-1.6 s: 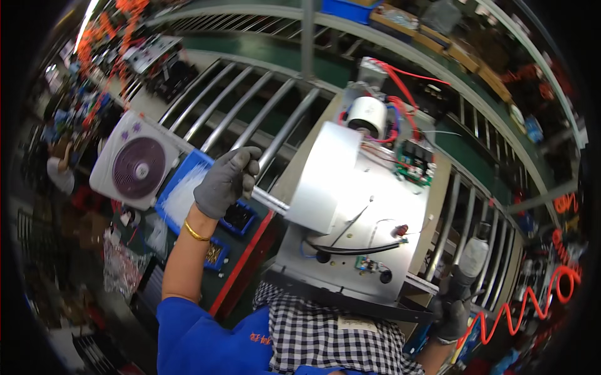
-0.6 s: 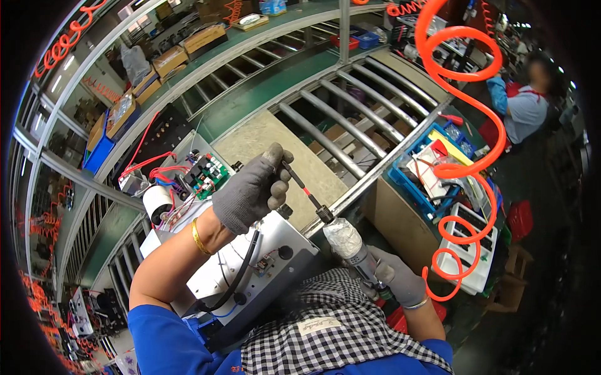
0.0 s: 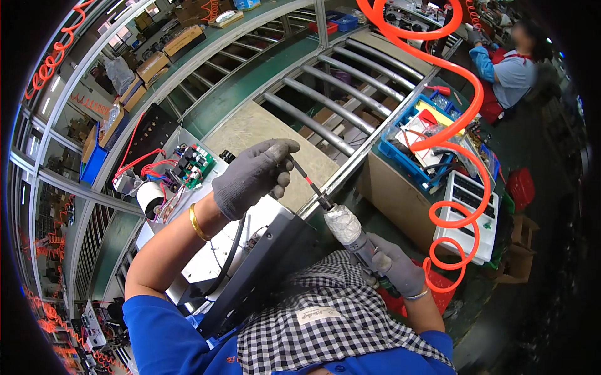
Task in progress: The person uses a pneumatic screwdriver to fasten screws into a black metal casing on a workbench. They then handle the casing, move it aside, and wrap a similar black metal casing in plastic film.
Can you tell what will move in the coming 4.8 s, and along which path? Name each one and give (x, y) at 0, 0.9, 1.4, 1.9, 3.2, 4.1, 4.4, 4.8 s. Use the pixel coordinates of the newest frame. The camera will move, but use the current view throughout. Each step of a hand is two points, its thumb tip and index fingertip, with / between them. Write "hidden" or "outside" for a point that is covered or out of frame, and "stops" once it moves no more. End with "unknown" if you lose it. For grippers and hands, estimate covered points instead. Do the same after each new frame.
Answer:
pneumatic screwdriver: (345, 227) (361, 283) (364, 280) (365, 278) (356, 345) (321, 349) (320, 347) (310, 350)
left hand: (282, 142)/(295, 148) (281, 241)/(287, 217) (285, 242)/(293, 216) (181, 226)/(196, 207) (263, 338)/(285, 333) (253, 322)/(268, 316) (253, 317)/(269, 313) (248, 314)/(263, 305)
right hand: (381, 255)/(352, 240) (383, 302)/(372, 289) (385, 299)/(373, 291) (384, 299)/(375, 293) (386, 359)/(372, 342) (347, 364)/(340, 353) (342, 362)/(338, 350) (332, 363)/(334, 359)

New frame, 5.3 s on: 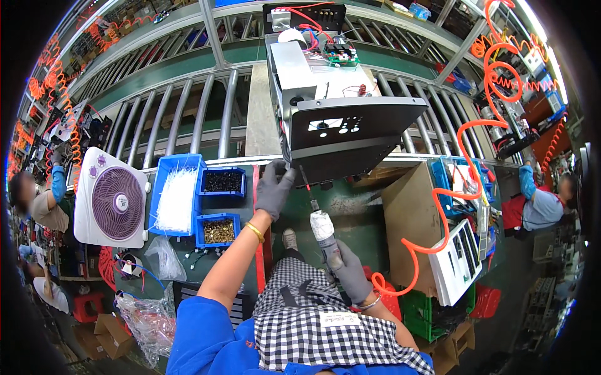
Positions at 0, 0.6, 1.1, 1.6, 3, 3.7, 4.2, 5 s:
pneumatic screwdriver: (322, 227) (317, 226) (315, 226) (320, 229) (363, 257) (355, 259) (347, 269) (367, 274)
left hand: (290, 169)/(285, 162) (299, 172)/(293, 169) (268, 193)/(266, 186) (225, 232)/(215, 225) (198, 233)/(203, 227) (217, 217)/(222, 222) (303, 205)/(312, 214) (339, 213)/(340, 220)
right hand: (330, 255)/(325, 247) (334, 248)/(315, 254) (338, 245)/(312, 255) (345, 243)/(319, 262) (377, 266)/(362, 279) (359, 287)/(358, 272) (365, 292)/(352, 283) (383, 295)/(371, 280)

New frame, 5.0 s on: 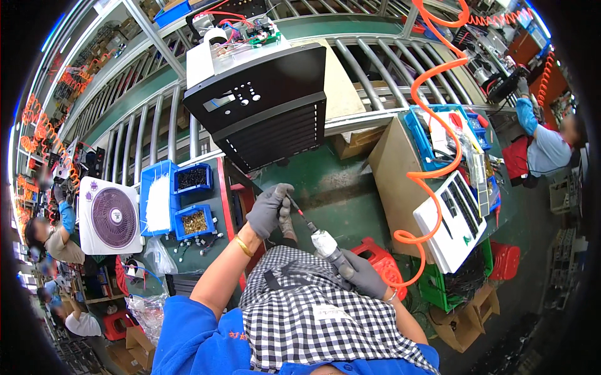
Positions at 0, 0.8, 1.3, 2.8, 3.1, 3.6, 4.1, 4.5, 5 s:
pneumatic screwdriver: (325, 245) (340, 229) (354, 176) (317, 157) (313, 155) (304, 153) (305, 150) (305, 163) (295, 171)
brass screw: hidden (305, 169) (339, 124) hidden hidden hidden hidden (295, 128) hidden
left hand: (282, 185)/(290, 192) (298, 174)/(309, 176) (293, 151)/(291, 148) (291, 146)/(282, 135) (284, 146)/(280, 136) (275, 146)/(269, 133) (275, 146)/(271, 134) (285, 170)/(289, 170) (262, 173)/(266, 171)
right hand: (342, 267)/(335, 251) (343, 255)/(347, 238) (355, 192)/(356, 186) (321, 173)/(315, 153) (314, 172)/(312, 150) (304, 171)/(307, 147) (304, 170)/(309, 145) (310, 182)/(302, 155) (303, 187)/(291, 166)

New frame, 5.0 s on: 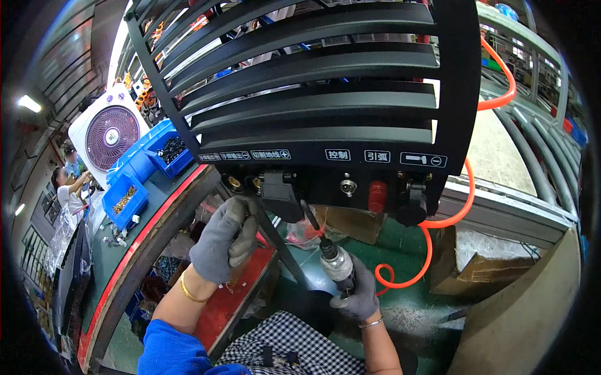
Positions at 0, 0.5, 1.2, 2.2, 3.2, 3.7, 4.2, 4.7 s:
pneumatic screwdriver: (337, 264) (307, 269) (333, 269) (325, 236) (273, 254) (269, 249) (269, 248) (266, 239)
left hand: (232, 205)/(256, 212) (220, 200)/(246, 216) (196, 173)/(221, 162) (196, 141)/(208, 157) (181, 174)/(208, 186) (184, 177)/(207, 185) (191, 173)/(210, 179) (196, 157)/(208, 160)
right hand: (326, 305)/(339, 253) (307, 310)/(321, 259) (324, 315)/(338, 255) (313, 274)/(334, 228) (276, 295)/(290, 247) (270, 291)/(285, 244) (273, 288)/(283, 244) (264, 279)/(280, 236)

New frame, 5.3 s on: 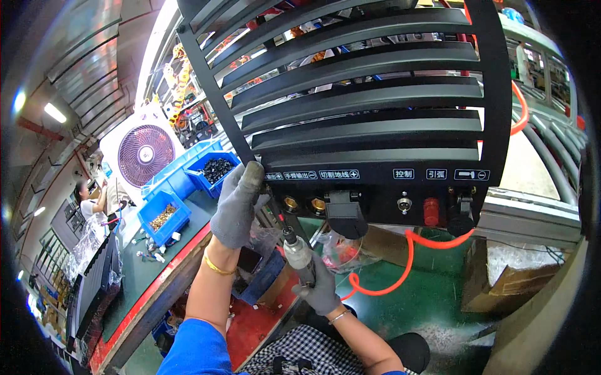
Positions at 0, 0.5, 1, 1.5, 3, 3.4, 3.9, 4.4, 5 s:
pneumatic screwdriver: (298, 253) (296, 250) (297, 249) (305, 255) (548, 262) (552, 260) (555, 258) (560, 268) hidden
black metal casing with electronics: (357, 108) (357, 108) (357, 108) (357, 108) (338, 4) outside outside outside (381, 107)
left hand: (253, 165)/(267, 165) (255, 163)/(272, 166) (258, 165)/(273, 166) (258, 166)/(273, 167) (181, 89)/(205, 103) outside/(190, 5) outside/(182, 6) outside outside
right hand: (288, 287)/(305, 250) (286, 283)/(305, 246) (285, 281)/(307, 243) (295, 281)/(318, 247) (556, 270)/(566, 288) (550, 270)/(559, 278) (553, 262)/(562, 267) (558, 274)/(570, 269) unknown

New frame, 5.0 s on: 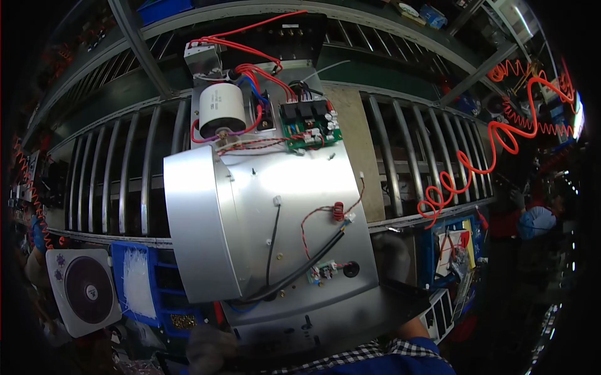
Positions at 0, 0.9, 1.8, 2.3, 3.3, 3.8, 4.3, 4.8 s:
black metal casing with electronics: (277, 202) (231, 155) (236, 174) (240, 171) (275, 160) (271, 156) stops
red-handled cutters: hidden hidden hidden hidden hidden hidden (448, 247) (445, 235)
left hand: outside/(223, 353) (81, 211)/(96, 190) (80, 214)/(98, 193) (78, 165)/(102, 151) (99, 109)/(117, 100) (42, 212)/(46, 188) (208, 327)/(200, 278) (391, 155)/(395, 141)
right hand: (395, 245)/(381, 243) (277, 277)/(257, 271) (370, 58)/(375, 53) (395, 86)/(401, 86) (411, 299)/(412, 296) (432, 246)/(448, 238) (445, 259)/(450, 245) (441, 245)/(446, 224)

